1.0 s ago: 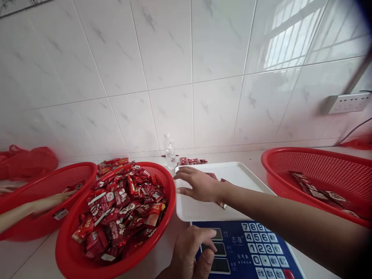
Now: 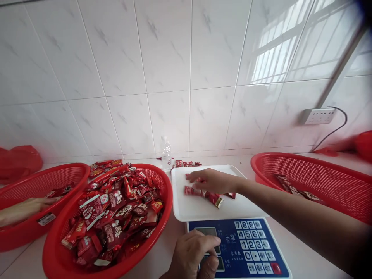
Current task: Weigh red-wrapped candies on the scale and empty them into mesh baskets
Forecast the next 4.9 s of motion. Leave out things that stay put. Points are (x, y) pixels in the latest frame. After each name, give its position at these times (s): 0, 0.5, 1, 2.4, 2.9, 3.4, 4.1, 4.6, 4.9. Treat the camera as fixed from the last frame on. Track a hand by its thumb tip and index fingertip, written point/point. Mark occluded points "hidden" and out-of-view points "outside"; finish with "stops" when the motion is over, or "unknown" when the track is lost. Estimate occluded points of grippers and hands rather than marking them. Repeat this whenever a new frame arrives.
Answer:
handful of red-wrapped candies: (203, 191) (198, 186) (201, 186) (204, 188) (203, 185) (199, 184) (276, 161) (296, 182) (311, 198)
small red-wrapped candy: (188, 177) (188, 177) (188, 177) (188, 177) (188, 177) (188, 177) (188, 177) (188, 177) (181, 174)
red and gold wrapped candy: (215, 200) (216, 202) (219, 195) hidden hidden hidden (214, 192) (214, 192) hidden
right hand: (193, 184)/(185, 180) (194, 191)/(189, 174) (218, 203)/(198, 185) (217, 199)/(207, 195) (209, 179)/(201, 173) (197, 194)/(191, 186) (273, 151)/(271, 156) (236, 179)/(230, 162) (184, 187)/(178, 175)

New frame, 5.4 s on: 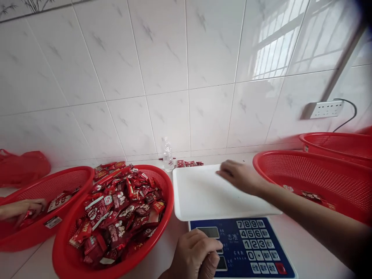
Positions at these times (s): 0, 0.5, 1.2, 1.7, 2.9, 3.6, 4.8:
handful of red-wrapped candies: hidden hidden hidden (154, 177) (199, 187) (208, 185) (218, 184)
left hand: (217, 257)/(225, 247) (191, 223)/(200, 222) (162, 197)/(159, 192) (151, 175)/(153, 176) (154, 189)/(155, 190) (204, 183)/(201, 175) (208, 185)/(201, 182)
right hand: (219, 171)/(224, 175) (247, 173)/(242, 161) (236, 184)/(224, 166) (233, 182)/(223, 166) (230, 186)/(219, 170) (224, 193)/(212, 178) (228, 194)/(222, 197)

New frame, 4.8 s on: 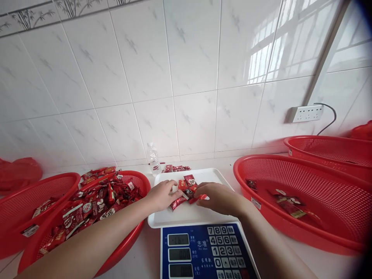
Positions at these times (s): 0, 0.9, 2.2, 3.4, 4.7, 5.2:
handful of red-wrapped candies: (187, 191) (192, 188) (187, 192) (199, 194) (129, 168) (192, 185)
left hand: (182, 192)/(179, 188) (199, 195)/(192, 176) (178, 189)/(178, 182) (201, 198)/(195, 190) (139, 170)/(140, 169) (193, 181)/(192, 184)
right hand: (198, 201)/(194, 203) (222, 155)/(219, 148) (206, 200)/(194, 193) (204, 197)/(197, 190) (192, 183)/(188, 175) (198, 184)/(191, 179)

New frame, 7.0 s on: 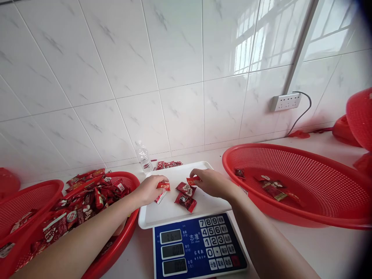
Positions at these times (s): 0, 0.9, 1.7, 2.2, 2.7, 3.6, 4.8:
handful of red-wrapped candies: (183, 194) (174, 195) (176, 196) (173, 194) (177, 191) (174, 186) (182, 191)
left hand: (164, 188)/(170, 183) (176, 201)/(172, 179) (173, 187)/(175, 189) (167, 200)/(170, 184) (153, 187)/(161, 179) (175, 182)/(175, 176) (172, 193)/(168, 195)
right hand: (195, 179)/(191, 180) (182, 195)/(175, 186) (188, 192)/(180, 192) (187, 192)/(176, 192) (191, 181)/(181, 180) (173, 182)/(176, 187) (194, 180)/(195, 184)

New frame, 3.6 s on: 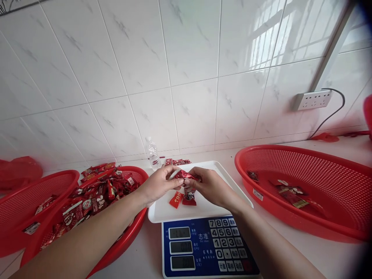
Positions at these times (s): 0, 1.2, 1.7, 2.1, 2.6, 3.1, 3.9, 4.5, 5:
handful of red-wrapped candies: (185, 183) (191, 188) (193, 191) (188, 191) (189, 187) (188, 186) (190, 183) (228, 163) (293, 176)
left hand: (186, 179)/(186, 174) (182, 190)/(177, 191) (194, 202)/(183, 179) (196, 202)/(185, 177) (184, 194)/(177, 184) (183, 188)/(181, 180) (189, 186)/(190, 173) (231, 165)/(236, 150) (316, 163)/(301, 157)
right hand: (185, 179)/(187, 185) (205, 179)/(206, 183) (201, 190)/(195, 181) (192, 186)/(190, 192) (199, 188)/(193, 185) (195, 188)/(187, 179) (195, 189)/(184, 170) (236, 163)/(226, 149) (310, 167)/(299, 154)

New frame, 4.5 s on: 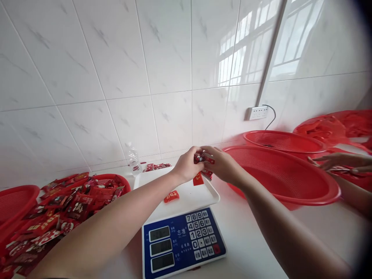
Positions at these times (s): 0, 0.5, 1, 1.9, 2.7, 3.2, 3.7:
handful of red-wrapped candies: (202, 164) (247, 171) (255, 179) stops
red and white wrapped candy: hidden hidden hidden hidden (111, 188) (168, 191) (147, 204)
small red-wrapped candy: hidden hidden hidden hidden hidden (168, 181) (170, 197)
left hand: (202, 164)/(205, 152) (257, 159)/(249, 156) (162, 180)/(166, 176) (111, 208)/(119, 194) (111, 190)/(119, 183) (161, 188)/(166, 175) (127, 194)/(132, 184)
right hand: (205, 163)/(198, 151) (255, 162)/(248, 153) (181, 200)/(171, 192) unknown

